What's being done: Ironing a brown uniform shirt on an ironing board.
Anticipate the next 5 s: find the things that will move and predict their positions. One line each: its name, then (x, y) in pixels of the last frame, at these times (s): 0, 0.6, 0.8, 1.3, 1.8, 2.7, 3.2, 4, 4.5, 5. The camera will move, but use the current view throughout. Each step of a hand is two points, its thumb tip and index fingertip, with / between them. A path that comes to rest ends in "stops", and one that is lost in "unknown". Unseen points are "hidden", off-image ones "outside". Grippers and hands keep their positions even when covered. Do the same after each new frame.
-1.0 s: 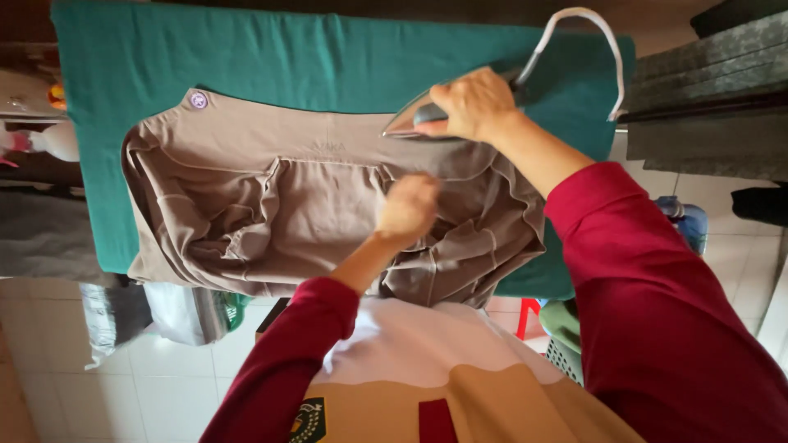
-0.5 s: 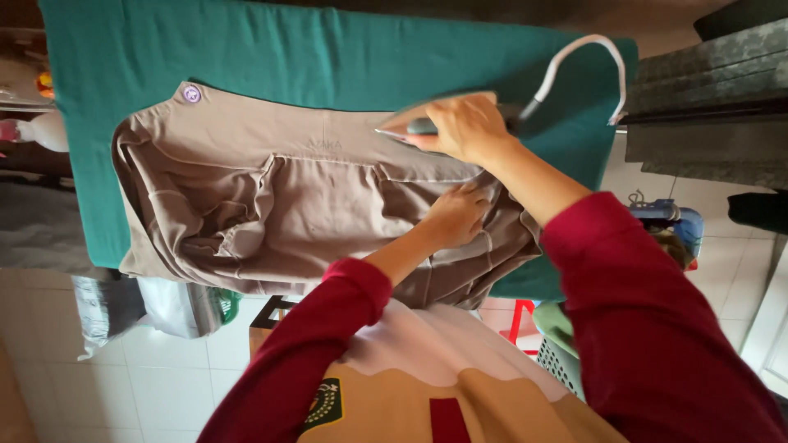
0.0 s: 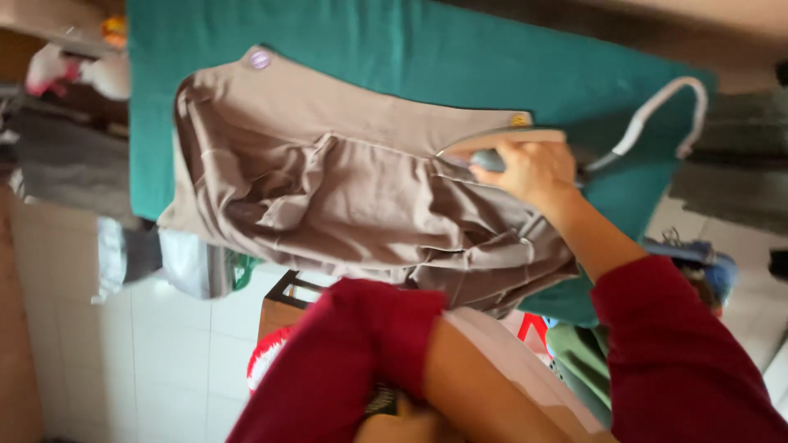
steam iron with grey handle: (507, 154) (506, 157) (526, 143) (496, 146) (524, 120) (457, 134) (396, 111) (274, 88) (260, 93) (286, 71)
left hand: (583, 376)/(607, 369) (576, 357)/(592, 355) (586, 370)/(601, 371) (434, 158)/(443, 123) (428, 157)/(423, 114) (374, 129)/(354, 88) (293, 129)/(267, 108) (272, 142)/(244, 123) (274, 153)/(238, 130) (283, 151)/(246, 128)
right hand: (472, 168)/(501, 149) (474, 172)/(507, 156) (491, 141)/(525, 128) (459, 174)/(476, 152) (494, 122)/(528, 108) (420, 141)/(452, 126) (359, 116)/(394, 102) (240, 94)/(277, 78) (232, 104)/(261, 81) (258, 82)/(288, 57)

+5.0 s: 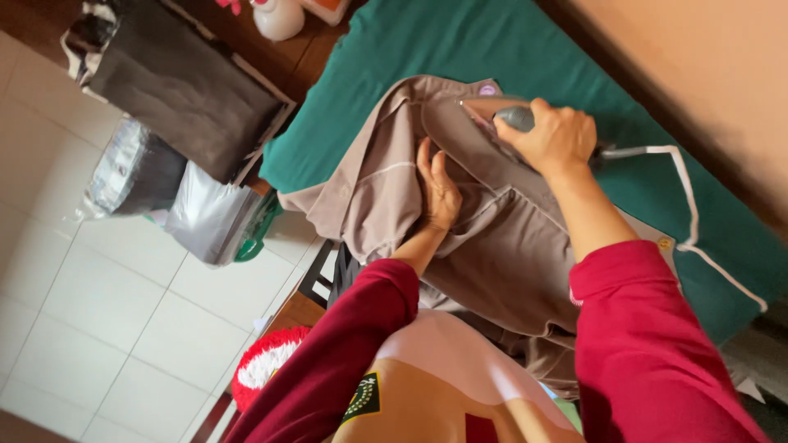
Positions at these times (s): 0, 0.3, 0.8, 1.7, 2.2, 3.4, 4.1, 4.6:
steam iron with grey handle: (527, 128) (498, 100) (515, 128) (605, 198) (637, 218) (710, 261) (671, 288) (724, 260)
left hand: (444, 177)/(441, 149) (452, 168)/(452, 142) (450, 175)/(446, 144) (448, 173)/(454, 144) (456, 176)/(459, 143) (565, 218)/(561, 179) stops
right hand: (494, 122)/(533, 117) (464, 97)/(502, 92) (484, 127)/(519, 119) (569, 197)/(602, 189) (600, 217)/(631, 213) (690, 244)/(721, 255) (645, 286)/(667, 279) (709, 244)/(732, 255)

